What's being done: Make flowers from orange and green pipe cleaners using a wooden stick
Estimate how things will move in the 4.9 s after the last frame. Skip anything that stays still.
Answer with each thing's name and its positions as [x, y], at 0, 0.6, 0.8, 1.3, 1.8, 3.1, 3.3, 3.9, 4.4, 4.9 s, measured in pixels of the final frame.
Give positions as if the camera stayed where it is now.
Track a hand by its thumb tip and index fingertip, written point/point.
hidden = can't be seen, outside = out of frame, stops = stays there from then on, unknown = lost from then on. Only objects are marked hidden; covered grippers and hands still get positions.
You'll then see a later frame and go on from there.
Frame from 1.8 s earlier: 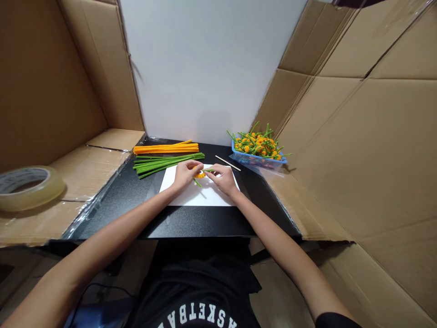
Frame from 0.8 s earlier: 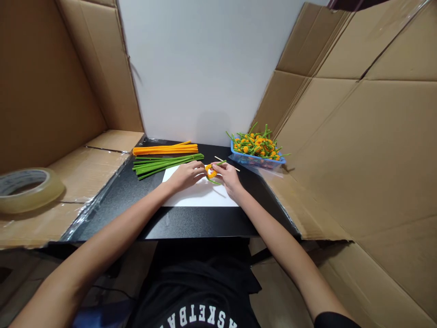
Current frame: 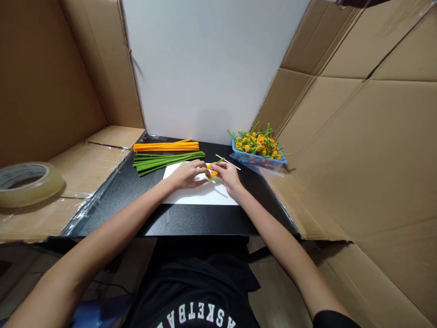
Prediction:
left hand: [207, 179]/[209, 178] [204, 175]/[206, 176] [204, 173]/[205, 174] [205, 173]/[205, 174] [203, 172]/[205, 174] [209, 177]/[213, 174] [209, 175]/[210, 176] [208, 169]/[206, 170] [204, 164]/[203, 165] [209, 171]/[208, 171]

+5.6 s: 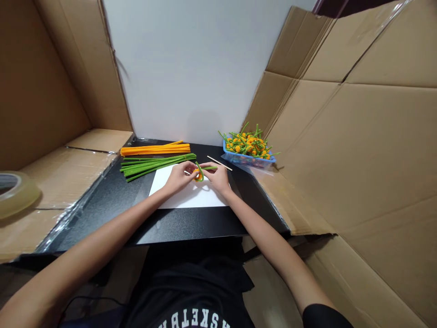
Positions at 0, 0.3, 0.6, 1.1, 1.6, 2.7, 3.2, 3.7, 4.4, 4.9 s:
orange and green pipe cleaner flower: [199, 174] [199, 173] [198, 174] [196, 172] [202, 169] [205, 173] [201, 164] [204, 164] [202, 169] [198, 171]
left hand: [200, 171]/[198, 170] [198, 170]/[197, 171] [197, 169]/[195, 170] [196, 166]/[195, 167] [197, 168]/[194, 171] [201, 177]/[201, 178] [194, 161]/[188, 162] [195, 162]/[191, 163] [200, 167]/[197, 169] [200, 168]/[196, 169]
right hand: [199, 169]/[198, 167] [201, 167]/[199, 169] [199, 168]/[197, 171] [200, 168]/[200, 169] [209, 165]/[209, 166] [201, 164]/[202, 169] [204, 158]/[209, 174] [210, 155]/[213, 170] [195, 169]/[199, 176] [195, 171]/[196, 175]

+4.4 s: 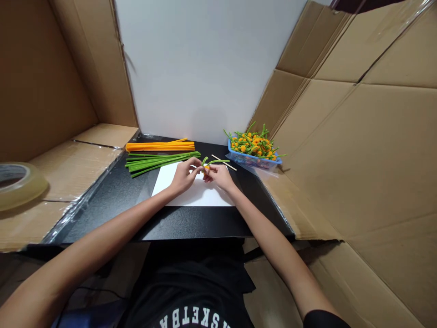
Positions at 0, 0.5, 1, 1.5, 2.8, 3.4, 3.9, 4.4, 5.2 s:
orange and green pipe cleaner flower: [207, 168] [203, 169] [204, 167] [203, 169] [201, 175] [203, 171] [201, 172] [203, 169] [204, 168]
left hand: [205, 165]/[201, 167] [205, 167]/[201, 167] [204, 163]/[198, 165] [204, 162]/[201, 166] [203, 160]/[201, 162] [197, 158]/[196, 160] [203, 167]/[200, 167] [203, 169]/[202, 164] [206, 168]/[204, 166]
right hand: [200, 167]/[203, 175] [199, 169]/[200, 173] [201, 173]/[201, 175] [197, 174]/[199, 176] [199, 174]/[201, 180] [200, 170]/[202, 177] [199, 169]/[201, 175] [201, 168]/[203, 168] [203, 166]/[204, 166]

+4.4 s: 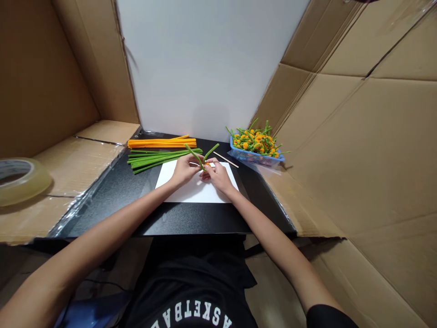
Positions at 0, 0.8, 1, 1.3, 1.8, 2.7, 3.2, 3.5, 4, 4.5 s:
orange and green pipe cleaner flower: [206, 166] [207, 164] [206, 163] [208, 164] [212, 165] [212, 169] [211, 169] [207, 168] [199, 168] [197, 169]
left hand: [205, 166]/[204, 161] [208, 165]/[206, 163] [208, 164]/[204, 162] [210, 166]/[208, 163] [211, 166]/[208, 164] [209, 167]/[204, 167] [209, 167]/[207, 164] [209, 160]/[207, 166] [204, 151]/[197, 164] [189, 140]/[193, 167]
right hand: [203, 165]/[205, 165] [205, 163]/[206, 163] [205, 164]/[206, 160] [209, 160]/[209, 161] [211, 158]/[213, 161] [208, 166]/[211, 164] [210, 166]/[214, 166] [208, 164]/[211, 165] [199, 170]/[201, 165] [199, 168]/[202, 172]

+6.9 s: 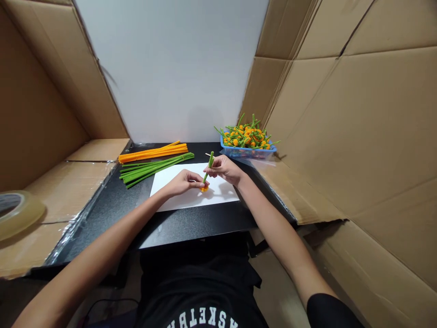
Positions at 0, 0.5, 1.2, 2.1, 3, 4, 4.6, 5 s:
orange and green pipe cleaner flower: [205, 183] [203, 183] [202, 173] [203, 168] stops
left hand: [206, 187]/[208, 188] [206, 186]/[206, 187] [205, 177]/[203, 178] [206, 178]/[207, 171] [207, 176]/[207, 175] [203, 170]/[203, 161] [205, 170]/[207, 167] [205, 171]/[206, 167]
right hand: [205, 174]/[209, 173] [221, 147]/[222, 155] [195, 165]/[200, 170] [204, 155]/[207, 162] [204, 156]/[206, 160] stops

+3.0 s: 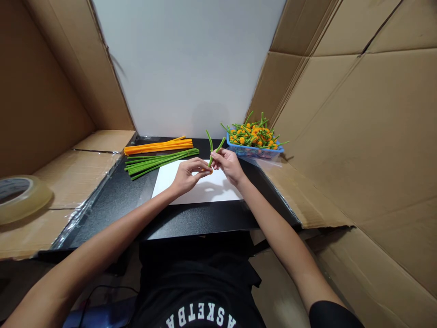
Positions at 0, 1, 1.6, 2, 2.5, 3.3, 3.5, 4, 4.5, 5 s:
left hand: [212, 173]/[212, 172] [209, 166]/[208, 157] [211, 166]/[212, 163] [211, 167]/[212, 164] [211, 168]/[211, 169] [207, 165]/[202, 164] stops
right hand: [210, 152]/[212, 157] [215, 148]/[217, 152] [213, 149]/[216, 154] [212, 151]/[215, 154] [209, 157]/[214, 153] [206, 155]/[212, 149] [208, 154]/[214, 149] [208, 156]/[213, 150] [206, 160]/[210, 151] [204, 163]/[203, 163]

